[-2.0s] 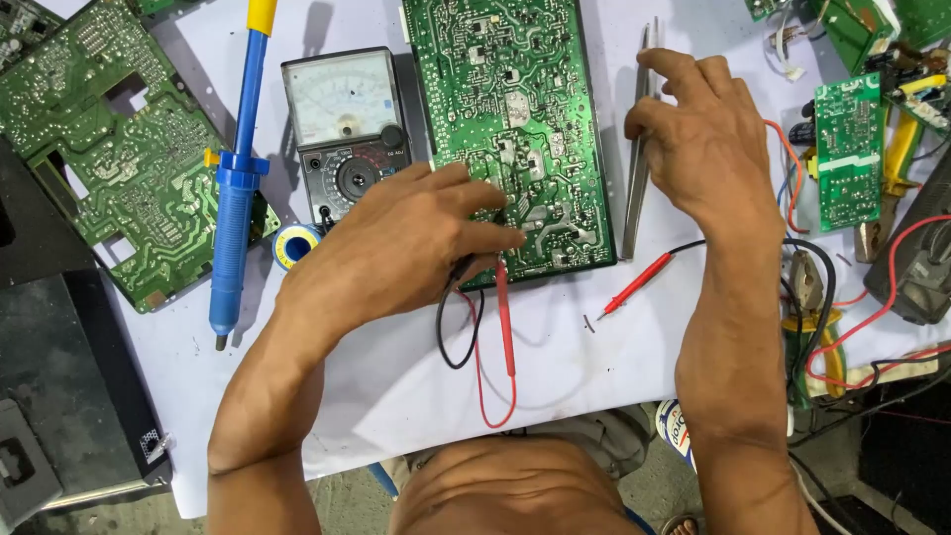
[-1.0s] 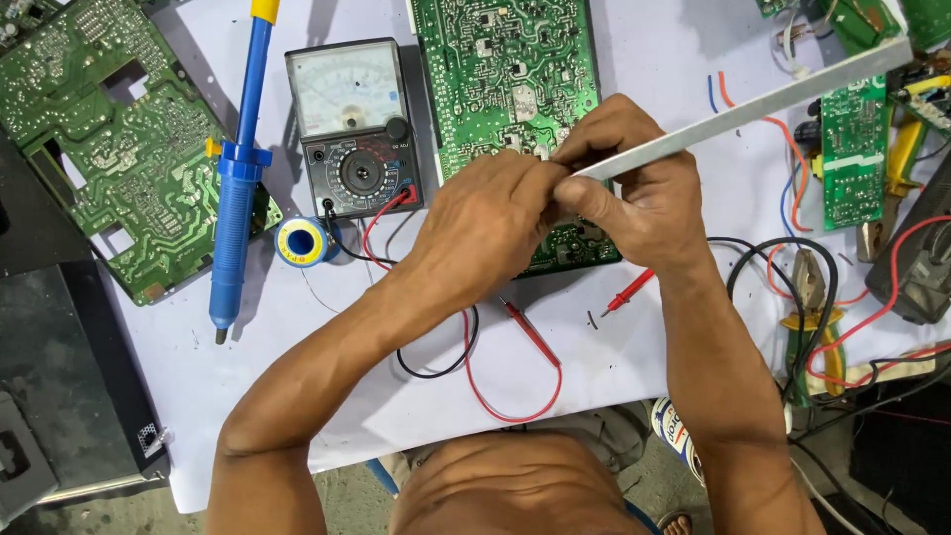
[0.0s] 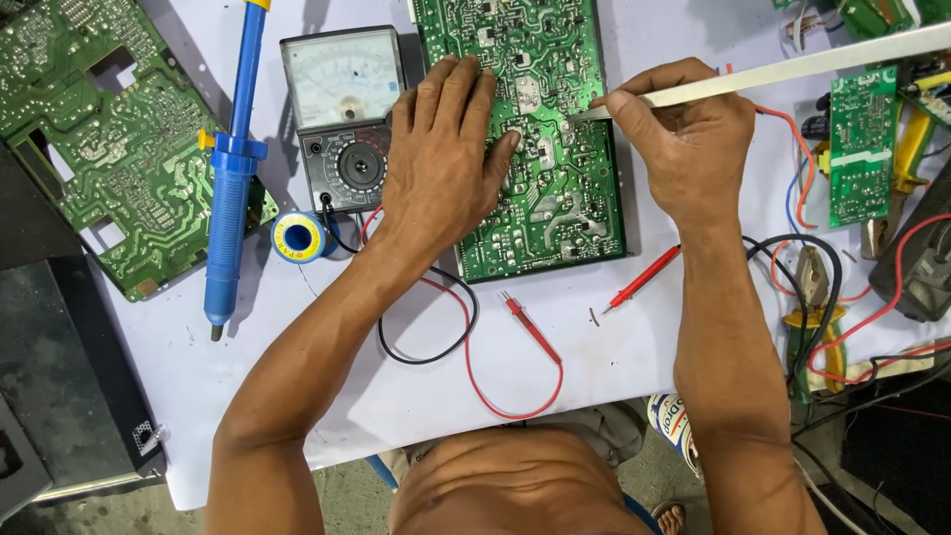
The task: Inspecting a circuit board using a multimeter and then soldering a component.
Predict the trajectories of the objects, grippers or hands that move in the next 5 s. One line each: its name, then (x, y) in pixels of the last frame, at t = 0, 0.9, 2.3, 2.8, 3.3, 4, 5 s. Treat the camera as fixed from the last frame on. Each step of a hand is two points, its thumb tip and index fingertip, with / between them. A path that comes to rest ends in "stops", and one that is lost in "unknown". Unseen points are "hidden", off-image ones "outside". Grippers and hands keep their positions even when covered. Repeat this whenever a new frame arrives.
long metal tweezers: (758, 77) (763, 80) (710, 108) (712, 105) (705, 112) (710, 104) (720, 109)
left hand: (515, 133)/(488, 72) (512, 134)/(485, 71) (488, 115)/(449, 63) (486, 117)/(448, 63) (477, 114)/(450, 64) (489, 118)/(446, 63) (506, 116)/(448, 65)
right hand: (609, 92)/(622, 95) (614, 89)/(629, 92) (573, 104)/(576, 101) (573, 110)/(581, 107) (567, 122)/(571, 119) (568, 124)/(568, 123) (577, 125)/(576, 128)

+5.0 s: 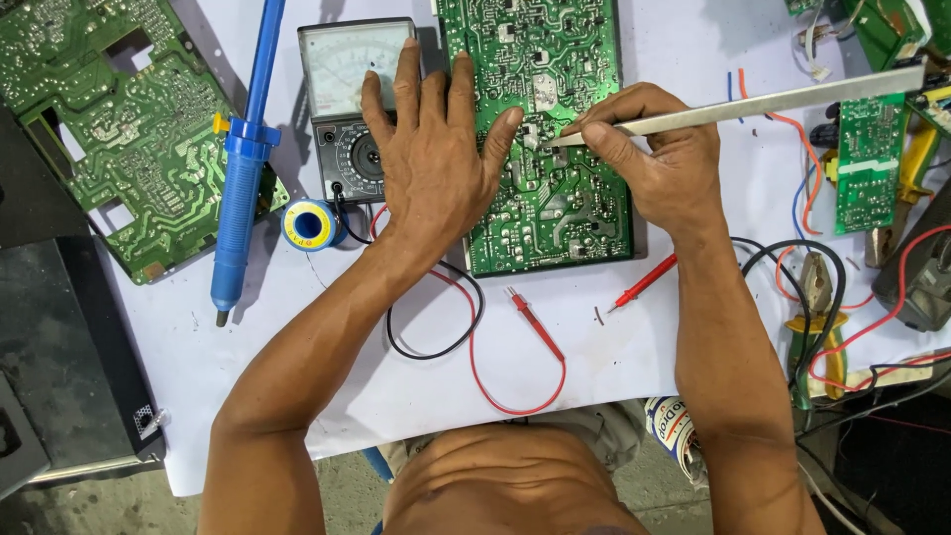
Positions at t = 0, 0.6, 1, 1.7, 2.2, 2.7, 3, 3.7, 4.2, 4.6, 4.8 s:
long metal tweezers: (731, 110) (738, 99) (732, 105) (727, 108) (723, 106) (729, 121) (696, 128) (764, 84) (773, 90) stops
left hand: (518, 111)/(462, 58) (518, 110)/(462, 56) (518, 112)/(462, 58) (517, 112)/(463, 56) (517, 111)/(464, 58) (511, 112)/(462, 55) (484, 116)/(464, 57) (490, 114)/(464, 57) stops
right hand: (588, 122)/(587, 125) (594, 119)/(591, 121) (587, 133)/(587, 129) (586, 141)/(584, 140) (581, 153)/(574, 150) (591, 169)/(583, 161) (564, 180)/(556, 168) (641, 94)/(640, 100) (650, 75)/(649, 79) (644, 79)/(643, 85) (640, 76)/(636, 85)

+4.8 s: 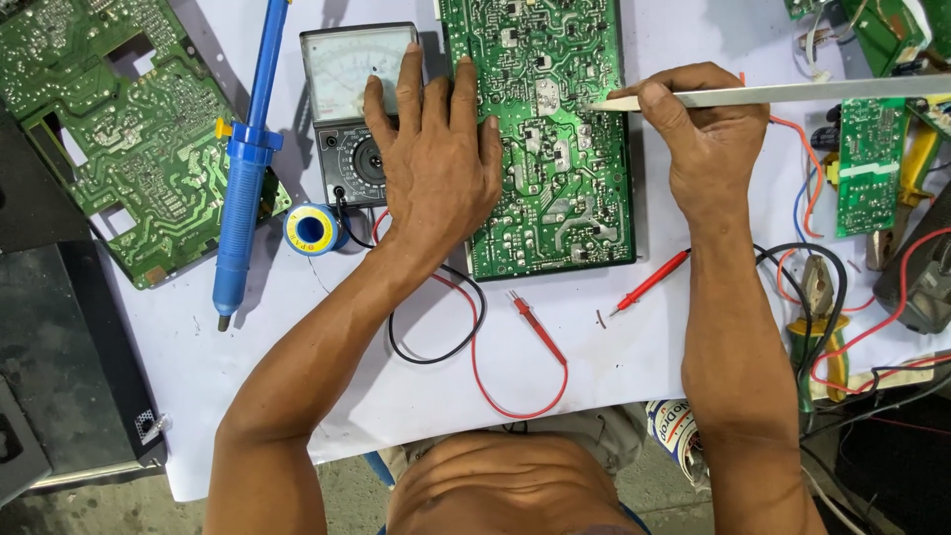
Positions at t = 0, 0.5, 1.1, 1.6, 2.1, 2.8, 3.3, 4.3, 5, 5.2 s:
long metal tweezers: (776, 94) (761, 103) (750, 109) (747, 119) (704, 132) (727, 129) (704, 134) (706, 112) (702, 120) (722, 112)
right hand: (642, 81)/(637, 90) (618, 98)/(620, 102) (615, 95)/(617, 102) (616, 92)/(615, 97) (583, 108)/(581, 89) (605, 95)/(602, 85) (595, 90)/(594, 74) (590, 80)/(589, 68) (603, 72)/(599, 55) (607, 72)/(600, 67)

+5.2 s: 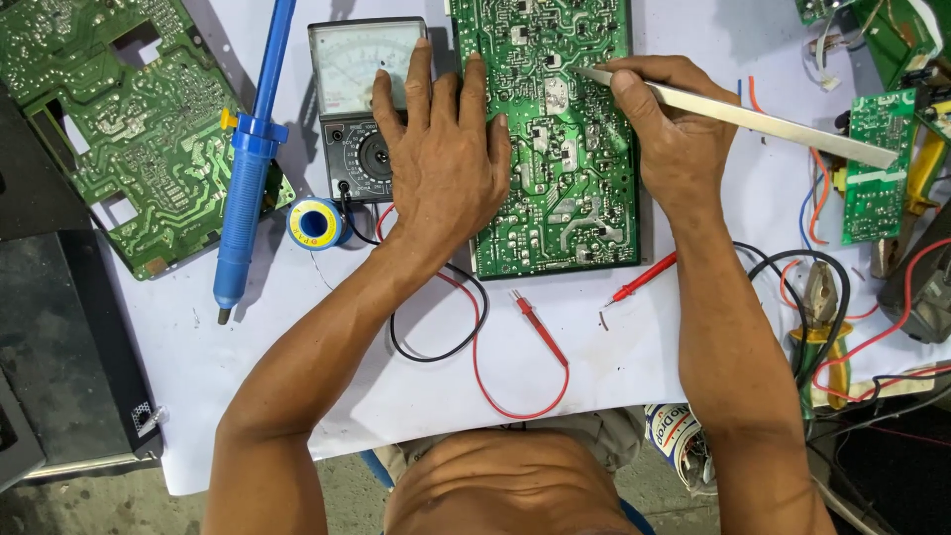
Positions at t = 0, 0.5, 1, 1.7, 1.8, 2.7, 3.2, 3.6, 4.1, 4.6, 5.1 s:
long metal tweezers: (734, 116) (734, 107) (738, 111) (758, 116) (767, 111) (787, 112) (777, 127) (761, 126) (760, 128) (772, 124) (777, 109)
right hand: (618, 73)/(611, 68) (632, 54)/(628, 41) (636, 58)/(629, 46) (652, 58)/(644, 54) (655, 60)/(648, 64) (657, 76)/(649, 81) (660, 75)/(658, 75) (642, 83)/(635, 85) (646, 81)/(638, 84) (646, 86)/(641, 88) (654, 87)/(647, 90)

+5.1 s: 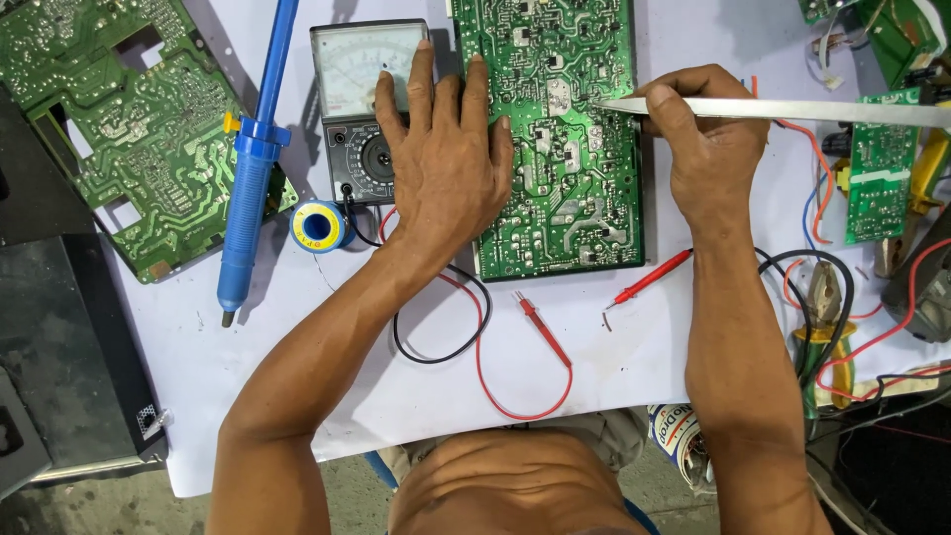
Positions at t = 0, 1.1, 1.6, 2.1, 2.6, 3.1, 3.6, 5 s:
long metal tweezers: (782, 110) (774, 122) (765, 125) (762, 127) (755, 139) (753, 140) (736, 137) (725, 72)
right hand: (657, 88)/(651, 91) (644, 91)/(638, 92) (628, 105)/(624, 105) (632, 100)/(626, 95) (628, 102)/(622, 102) (625, 103)/(623, 103) (617, 98)/(612, 94) (598, 55)/(591, 55)

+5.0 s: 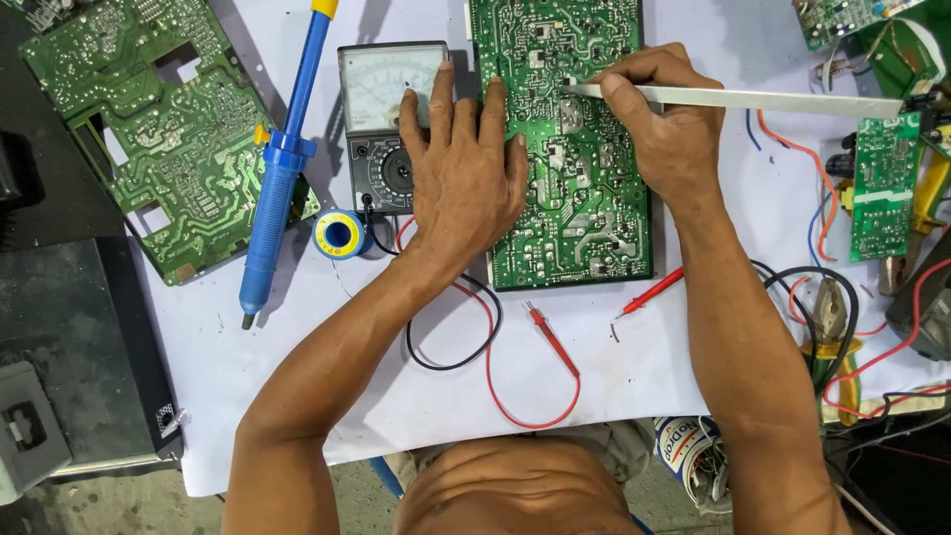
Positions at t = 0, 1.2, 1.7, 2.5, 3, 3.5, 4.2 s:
long metal tweezers: (728, 100) (708, 128) (675, 128) (696, 127) (709, 129) stops
right hand: (608, 81)/(602, 80) (589, 90)/(586, 80) (580, 94)/(586, 62) (606, 71)/(603, 56) (616, 72)/(611, 63) (613, 76)/(609, 71) (621, 71)/(615, 66)

